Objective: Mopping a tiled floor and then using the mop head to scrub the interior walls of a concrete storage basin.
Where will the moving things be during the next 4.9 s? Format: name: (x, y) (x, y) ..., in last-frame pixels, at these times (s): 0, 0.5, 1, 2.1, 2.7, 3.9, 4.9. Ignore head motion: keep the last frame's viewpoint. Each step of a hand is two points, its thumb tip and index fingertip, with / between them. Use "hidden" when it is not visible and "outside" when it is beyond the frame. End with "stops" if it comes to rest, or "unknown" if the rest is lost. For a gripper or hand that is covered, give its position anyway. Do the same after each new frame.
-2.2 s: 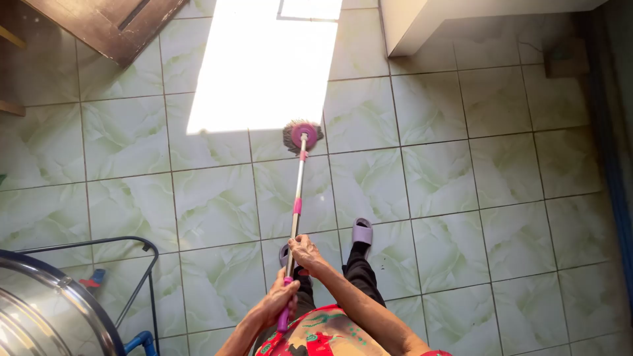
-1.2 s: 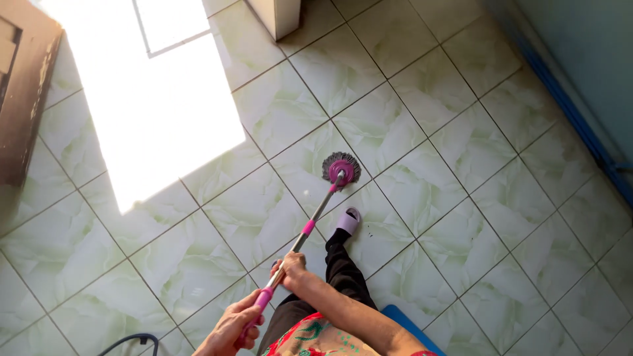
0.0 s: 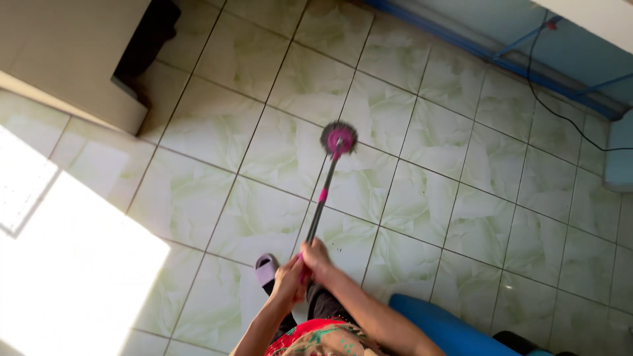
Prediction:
pink spin mop with metal handle: (323, 196) (337, 205) (392, 121) (399, 69) (379, 84) (466, 86) (509, 120)
left hand: (300, 258)/(308, 255) (303, 266)/(308, 265) (382, 161)/(384, 155) (390, 101)/(385, 107) (383, 124)/(370, 123) (457, 108)/(446, 118) (481, 132)/(478, 138)
right hand: (304, 242)/(306, 246) (308, 247)/(309, 251) (375, 158)/(377, 163) (396, 113)/(394, 114) (393, 119)/(385, 116) (450, 118)/(449, 118) (477, 143)/(475, 141)

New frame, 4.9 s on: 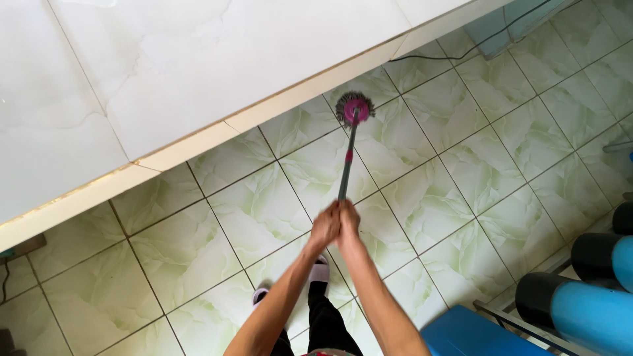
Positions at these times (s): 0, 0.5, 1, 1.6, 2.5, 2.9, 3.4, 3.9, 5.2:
pink spin mop with metal handle: (349, 155) (349, 208) (378, 114) (349, 127) (386, 102) (365, 181) (366, 208) (323, 240) (327, 343)
left hand: (337, 206)/(339, 202) (342, 279)/(338, 267) (366, 164)/(363, 158) (352, 185)/(346, 180) (373, 150)/(371, 145) (327, 244)/(327, 234) (322, 243)/(320, 236) (253, 284)/(260, 273) outside
right hand: (343, 202)/(340, 201) (346, 269)/(347, 262) (370, 159)/(371, 154) (350, 182)/(349, 178) (376, 148)/(374, 144) (333, 241)/(324, 239) (320, 247)/(311, 245) (283, 262)/(274, 266) (294, 331)/(285, 334)

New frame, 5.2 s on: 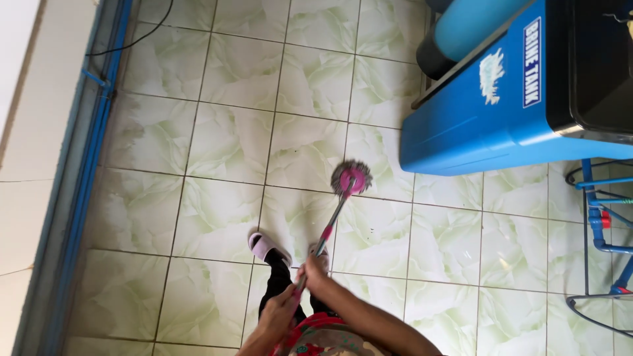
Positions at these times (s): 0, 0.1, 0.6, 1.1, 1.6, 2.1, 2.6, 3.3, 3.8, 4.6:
pink spin mop with metal handle: (326, 233) (346, 213) (356, 250) (399, 256) (423, 259) (291, 278) (292, 297) (408, 314) (341, 344) outside
left hand: (295, 295)/(298, 285) (321, 274)/(323, 263) (318, 323)/(322, 308) (375, 327)/(375, 317) (402, 316)/(401, 302) outside outside outside outside outside
right hand: (309, 253)/(305, 261) (331, 234)/(329, 242) (339, 274)/(338, 278) (385, 271)/(383, 276) (411, 269)/(402, 277) (291, 306)/(289, 304) (299, 318)/(296, 313) (406, 328)/(404, 333) outside/(338, 355) outside

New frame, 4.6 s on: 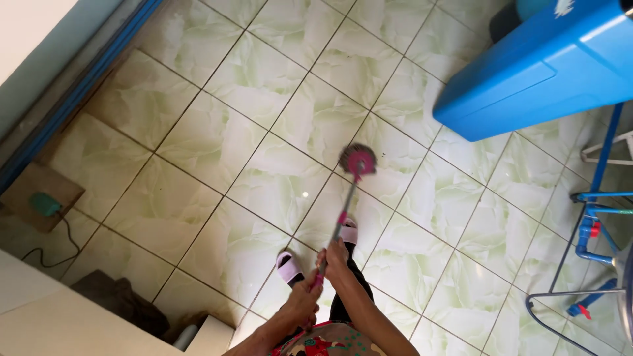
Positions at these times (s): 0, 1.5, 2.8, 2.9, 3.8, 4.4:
pink spin mop with metal handle: (342, 218) (248, 94) (195, 46) (192, 49) (185, 137) (227, 116)
left hand: (320, 285)/(316, 268) (268, 142)/(266, 136) (227, 87)/(223, 87) (222, 99)/(218, 97) (248, 158)/(238, 159) (270, 159)/(263, 153)
right hand: (332, 240)/(334, 236) (290, 145)/(292, 146) (228, 89)/(226, 85) (221, 91)/(218, 90) (242, 160)/(235, 155) (260, 150)/(256, 140)

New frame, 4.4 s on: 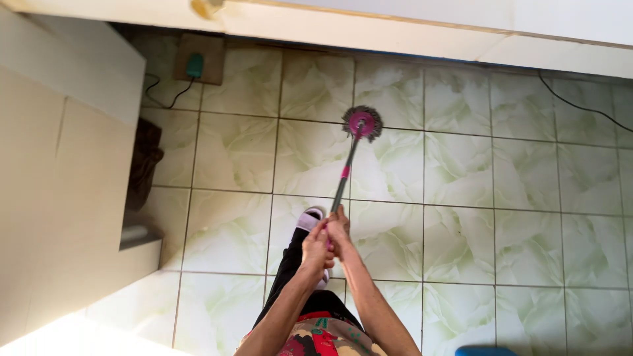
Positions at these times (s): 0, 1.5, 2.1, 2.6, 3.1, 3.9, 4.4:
pink spin mop with metal handle: (345, 172) (207, 298) (49, 322) outside outside outside outside
left hand: (325, 230)/(328, 220) (217, 327)/(184, 314) outside unknown
right hand: (331, 212)/(339, 203) (232, 285)/(226, 278) (178, 231)/(167, 241) outside outside outside unknown

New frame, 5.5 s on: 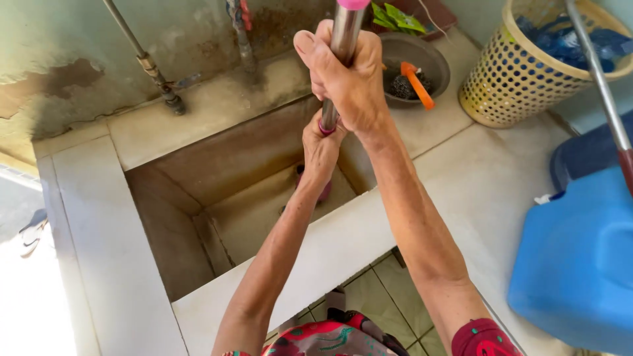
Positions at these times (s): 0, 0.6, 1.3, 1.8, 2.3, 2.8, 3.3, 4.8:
pink spin mop with metal handle: (327, 127) (346, 113) (351, 111) (351, 100) (346, 106) (417, 121) (444, 122) (441, 132)
left hand: (345, 123)/(343, 118) (357, 113)/(354, 114) (361, 124)/(351, 108) (357, 121)/(354, 108) (357, 126)/(344, 110) (413, 130)/(407, 117) (444, 142)/(437, 129) (423, 144)/(423, 131)
right hand: (303, 42)/(328, 71) (336, 23)/(349, 57) (340, 64)/(353, 85) (340, 53)/(357, 76) (340, 48)/(352, 74) (493, 51)/(497, 68) (535, 88)/(537, 102) (555, 88)/(554, 112)

